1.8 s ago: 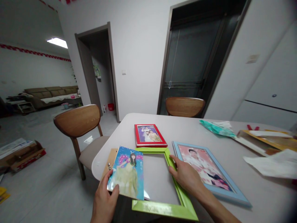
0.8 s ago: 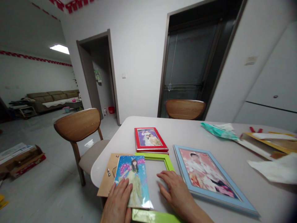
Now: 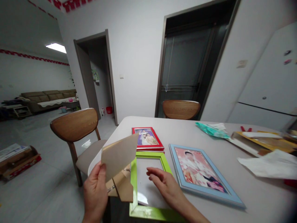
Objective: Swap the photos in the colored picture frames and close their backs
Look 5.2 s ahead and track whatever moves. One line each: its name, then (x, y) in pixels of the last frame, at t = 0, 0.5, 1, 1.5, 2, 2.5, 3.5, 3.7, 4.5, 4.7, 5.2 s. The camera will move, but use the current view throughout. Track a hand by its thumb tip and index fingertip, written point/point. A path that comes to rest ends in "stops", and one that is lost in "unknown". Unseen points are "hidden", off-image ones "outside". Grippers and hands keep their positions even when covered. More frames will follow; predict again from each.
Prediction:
photo of woman in yellow dress: (120, 156) (157, 181) (153, 178) (151, 181) (155, 179) hidden hidden hidden hidden hidden hidden
brown backing board with stand: (119, 185) (119, 185) (119, 185) (115, 171) (113, 168) (148, 174) (152, 179) stops
left hand: (107, 165)/(109, 160) (135, 190)/(134, 175) (143, 203)/(146, 187) (125, 197)/(131, 181) (109, 188)/(110, 178) (139, 202)/(142, 178) (152, 222)/(147, 198) outside/(147, 202) stops
right hand: (150, 173)/(145, 169) (167, 164)/(161, 158) (159, 161)/(155, 156) (157, 169)/(155, 160) (122, 189)/(118, 174) (167, 191)/(158, 178) (165, 173)/(162, 174) (164, 173)/(162, 176) (167, 173)/(162, 174) (157, 166)/(154, 166) (145, 156)/(145, 158)

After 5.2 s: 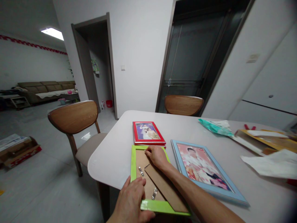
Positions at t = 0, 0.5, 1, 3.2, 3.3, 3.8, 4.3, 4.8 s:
lime green picture frame: (155, 176) (154, 176) (154, 176) (173, 165) (171, 160) (201, 163) (204, 167) (204, 167)
photo of woman in yellow dress: hidden hidden hidden hidden (176, 159) (201, 162) (204, 166) (204, 166)
brown backing board with stand: (154, 177) (153, 177) (154, 169) (172, 163) hidden hidden hidden hidden
left hand: (152, 220)/(148, 198) (153, 219)/(149, 193) (153, 220)/(149, 198) (185, 203)/(166, 178) (188, 194)/(164, 165) (193, 183)/(190, 167) (149, 153)/(145, 141) (141, 151)/(139, 144)
right hand: (147, 151)/(146, 153) (147, 148)/(147, 150) (142, 169)/(140, 173) (174, 170)/(162, 163) (188, 165)/(181, 155) (220, 159)/(216, 152) (173, 143)/(172, 137) (160, 135)/(156, 136)

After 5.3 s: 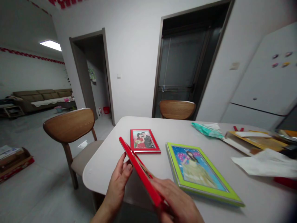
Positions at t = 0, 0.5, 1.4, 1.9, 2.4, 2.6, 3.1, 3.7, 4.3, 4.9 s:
large red picture frame: (140, 170) (144, 183) (144, 183) (144, 183) (144, 183) (144, 183) (144, 182) (145, 182) (149, 188) (147, 180)
brown backing board with stand: (144, 168) (144, 181) (141, 180) (141, 182) (140, 182) (137, 186) (136, 179) (140, 179) (119, 173) (109, 175)
left hand: (129, 163)/(126, 152) (127, 183)/(122, 164) (125, 184)/(123, 166) (125, 183)/(123, 167) (125, 183)/(123, 167) (125, 182)/(124, 167) (125, 183)/(123, 168) (127, 182)/(124, 168) (109, 166)/(109, 169) (107, 173)/(105, 164)
right hand: (158, 203)/(149, 184) (130, 218)/(128, 206) (154, 171)/(151, 172) (142, 162)/(140, 163) (137, 164)/(135, 162) (130, 173)/(130, 174) (144, 193)/(137, 187) (147, 187)/(143, 178) (149, 170)/(147, 161) (160, 168)/(158, 152)

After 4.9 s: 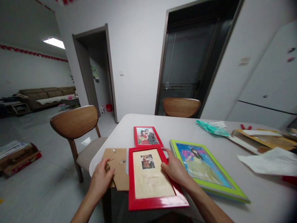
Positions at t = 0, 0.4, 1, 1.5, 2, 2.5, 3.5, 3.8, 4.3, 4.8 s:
purple wedding photo card: (151, 173) (149, 166) (141, 161) (130, 174) (132, 174) (120, 156) (154, 171) (152, 171) (152, 173) (148, 177)
left hand: (113, 167)/(111, 159) (158, 187)/(152, 165) (140, 181)/(138, 159) (116, 185)/(116, 174) (122, 201)/(131, 180) (113, 170)/(115, 161) (144, 197)/(141, 177) (144, 200)/(142, 177) (145, 197)/(143, 178) (107, 189)/(109, 171)
right hand: (164, 164)/(163, 149) (162, 157)/(160, 143) (162, 159)/(162, 146) (165, 168)/(162, 163) (160, 169)/(157, 161) (148, 171)/(143, 166) (161, 159)/(155, 151) (158, 158)/(152, 153) (158, 157)/(158, 159) (144, 165)/(143, 159)

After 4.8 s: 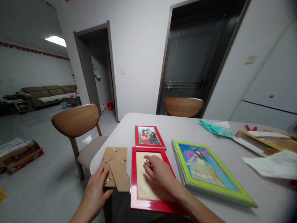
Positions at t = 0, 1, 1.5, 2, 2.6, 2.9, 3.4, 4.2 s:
large red picture frame: (155, 177) (155, 177) (148, 173) stops
brown backing board with stand: (115, 167) (153, 173) (148, 172) (149, 171) (149, 173) (149, 170) (147, 172) (146, 169)
left hand: (108, 189)/(110, 170) (145, 198)/(146, 180) (147, 207)/(143, 184) (146, 209)/(142, 188) (146, 210)/(141, 191) (145, 211)/(141, 192) (145, 212)/(141, 194) (145, 214)/(141, 194)
right hand: (145, 165)/(144, 159) (169, 198)/(163, 182) (162, 186)/(156, 178) (161, 169)/(158, 170) (160, 177)/(153, 173) (152, 196)/(145, 196) (152, 190)/(144, 187) (139, 172)/(134, 172)

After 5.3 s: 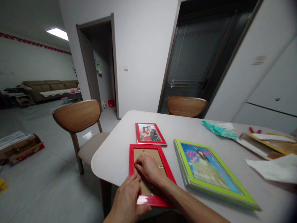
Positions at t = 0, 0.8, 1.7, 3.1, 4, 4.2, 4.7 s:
large red picture frame: (152, 173) (152, 174) (172, 157) (214, 166) stops
purple wedding photo card: hidden hidden (175, 156) (214, 164) stops
brown backing board with stand: (150, 168) (150, 173) (145, 154) hidden hidden hidden hidden
small red frame with couple photo: (150, 133) (150, 133) (150, 133) (151, 134) (150, 150) (139, 154) (145, 163)
left hand: (146, 211)/(144, 196) (146, 214)/(143, 192) (174, 181)/(147, 152) (144, 164)/(143, 151) (151, 175)/(150, 159) (132, 161)/(126, 147) (129, 182)/(128, 168)
right hand: (137, 164)/(135, 166) (145, 148)/(146, 150) (188, 155)/(181, 144) (151, 149)/(147, 142) (172, 156)/(168, 146) (152, 161)/(148, 151) (151, 176)/(146, 169)

